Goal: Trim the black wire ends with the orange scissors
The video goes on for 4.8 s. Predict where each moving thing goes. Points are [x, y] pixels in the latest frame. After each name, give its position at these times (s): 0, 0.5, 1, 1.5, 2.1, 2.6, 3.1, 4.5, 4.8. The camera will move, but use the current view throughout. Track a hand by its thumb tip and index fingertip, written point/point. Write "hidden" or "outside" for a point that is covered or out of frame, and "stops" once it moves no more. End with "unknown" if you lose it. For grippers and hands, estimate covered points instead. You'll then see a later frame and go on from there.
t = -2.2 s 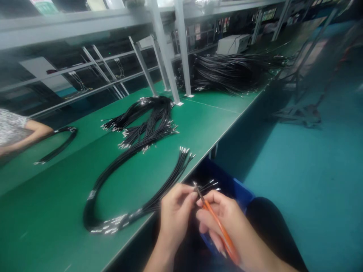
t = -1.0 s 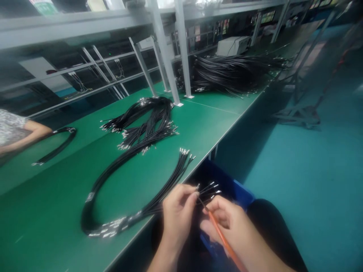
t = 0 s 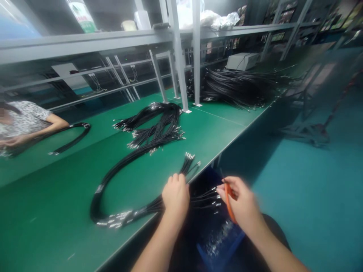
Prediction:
orange scissors: [229, 200] [231, 197] [229, 198] [220, 201] [217, 202] [215, 198] [215, 196] [210, 204] [212, 205]
left hand: [185, 185]/[186, 184] [206, 195]/[210, 197] [208, 202]/[212, 206] [205, 198]/[205, 196] [202, 193]/[201, 196] [193, 192]/[198, 186] [198, 197]/[200, 196] [196, 198]/[195, 201] [196, 199]/[194, 201]
right hand: [217, 189]/[222, 184] [217, 188]/[224, 179] [215, 188]/[223, 179] [207, 191]/[215, 183] [206, 193]/[210, 184] [204, 189]/[209, 182] [204, 187]/[209, 180] [196, 194]/[201, 186] [197, 193]/[201, 187]

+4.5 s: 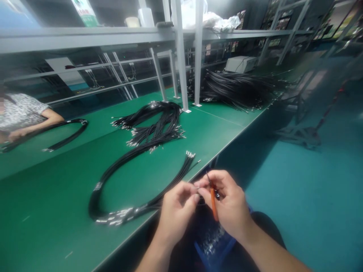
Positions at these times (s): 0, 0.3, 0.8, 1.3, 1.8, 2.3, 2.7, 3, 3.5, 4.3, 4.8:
orange scissors: [213, 199] [215, 200] [223, 211] [221, 220] [222, 219] [224, 226] [222, 222] [222, 220] [221, 193] [229, 208] [227, 203]
curved bundle of black wires: [94, 205] [96, 204] [97, 203] [104, 199] [107, 197] [105, 198] [105, 198] [106, 196] [106, 197] [102, 199] [99, 201]
left hand: [199, 194]/[198, 197] [200, 195]/[197, 197] [195, 190]/[193, 191] [199, 192]/[199, 192] [201, 192]/[201, 192] [200, 190]/[200, 190] [200, 191]/[201, 191] [200, 190]/[202, 190] [202, 192]/[204, 195] [199, 189]/[198, 193] [199, 192]/[198, 193]
right hand: [200, 189]/[204, 182] [201, 189]/[205, 183] [209, 202]/[213, 188] [198, 209]/[201, 205] [201, 207]/[204, 206] [203, 216]/[206, 213] [202, 209]/[205, 208] [201, 208]/[207, 209] [208, 182]/[216, 175] [214, 214]/[208, 204] [214, 205]/[207, 204]

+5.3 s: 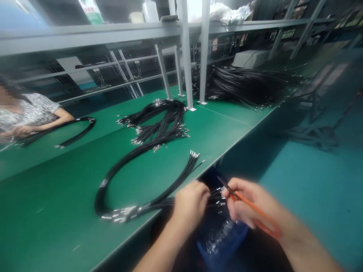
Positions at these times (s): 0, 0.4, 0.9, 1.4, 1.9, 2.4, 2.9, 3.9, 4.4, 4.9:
orange scissors: [248, 206] [210, 203] [235, 192] [233, 195] [224, 201] [223, 199] [223, 199] [228, 198] [216, 205] [226, 230]
curved bundle of black wires: [100, 202] [99, 202] [102, 199] [106, 197] [103, 199] [97, 202] [96, 204] [100, 202] stops
left hand: [205, 195]/[208, 197] [183, 176]/[186, 177] [210, 189]/[212, 190] [211, 195]/[214, 200] [209, 192]/[207, 192] [205, 190]/[203, 192] [198, 189]/[201, 186] [201, 195]/[201, 197] [201, 196]/[202, 199] [197, 191]/[196, 193]
right hand: [227, 208]/[225, 199] [205, 199]/[207, 194] [217, 183]/[226, 174] [216, 185]/[224, 177] [210, 190]/[219, 182] [210, 190]/[217, 182] [210, 189]/[217, 182] [210, 186]/[219, 178] [208, 195]/[210, 191] [206, 214]/[210, 199]

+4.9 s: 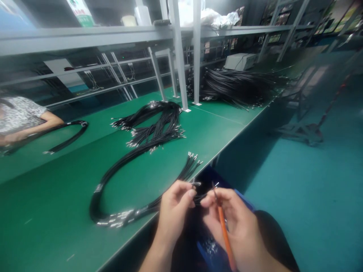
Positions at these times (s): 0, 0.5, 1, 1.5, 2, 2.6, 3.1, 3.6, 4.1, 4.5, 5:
orange scissors: [223, 227] [219, 222] [221, 220] [223, 225] [223, 223] [231, 201] [231, 202] [235, 212] [231, 207] [244, 214] [211, 213]
curved bundle of black wires: [95, 207] [102, 203] [106, 201] [105, 201] [105, 200] [103, 201] [101, 202] [99, 204] [99, 204] [97, 205] [95, 207]
left hand: [194, 190]/[194, 192] [199, 193]/[199, 194] [202, 193]/[202, 195] [201, 193]/[200, 194] [201, 193]/[202, 194] [207, 195]/[208, 201] [206, 194]/[206, 201] [203, 195]/[199, 198] [204, 195]/[201, 199] [213, 202]/[213, 207] [185, 182]/[187, 183]
right hand: [204, 213]/[208, 197] [199, 205]/[200, 206] [205, 201]/[203, 205] [203, 209]/[203, 210] [203, 208]/[204, 211] [215, 184]/[221, 179] [212, 188]/[220, 181] [224, 213]/[209, 212] [215, 211]/[207, 206] [219, 214]/[216, 203] [207, 205]/[206, 202]

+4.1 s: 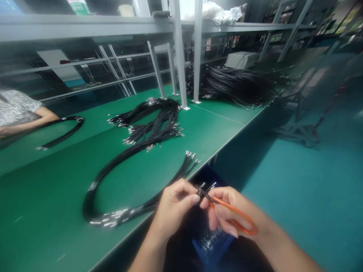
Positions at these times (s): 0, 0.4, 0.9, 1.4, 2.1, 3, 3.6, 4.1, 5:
orange scissors: [228, 209] [241, 216] [207, 213] [225, 195] [227, 195] [216, 199] [216, 199] [217, 200] [216, 197]
curved bundle of black wires: [88, 205] [88, 205] [86, 207] [87, 205] [96, 200] [87, 207] [84, 208] stops
left hand: [200, 196]/[197, 200] [210, 203]/[209, 208] [181, 182]/[184, 183] [195, 186]/[199, 182] [205, 196]/[210, 199] [203, 190]/[202, 194] [199, 187]/[200, 194] [202, 191]/[203, 198] [195, 187]/[196, 189]
right hand: [211, 212]/[204, 208] [216, 216]/[213, 204] [203, 205]/[202, 202] [211, 186]/[216, 176] [212, 185]/[219, 176] [202, 188]/[210, 180] [205, 190]/[210, 182] [204, 192]/[209, 184] [206, 189]/[210, 181]

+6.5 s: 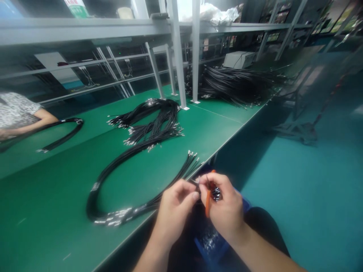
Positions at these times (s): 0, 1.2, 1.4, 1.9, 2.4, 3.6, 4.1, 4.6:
orange scissors: [209, 196] [208, 196] [207, 197] [219, 224] [216, 218] [221, 219] [229, 219] [209, 198]
curved bundle of black wires: [91, 205] [90, 206] [90, 206] [93, 205] [99, 201] [100, 200] [97, 201] [93, 205]
left hand: [199, 193]/[196, 197] [195, 191]/[198, 192] [196, 189]/[199, 191] [191, 185]/[193, 186] [196, 188]/[198, 190] [199, 189]/[200, 190] [205, 190]/[209, 192] [179, 176]/[180, 180]
right hand: [201, 188]/[202, 179] [202, 188]/[199, 183] [203, 186]/[202, 183] [198, 216]/[205, 206] [196, 202]/[202, 203] [201, 204]/[207, 206] [210, 205]/[216, 199] [205, 190]/[206, 185]

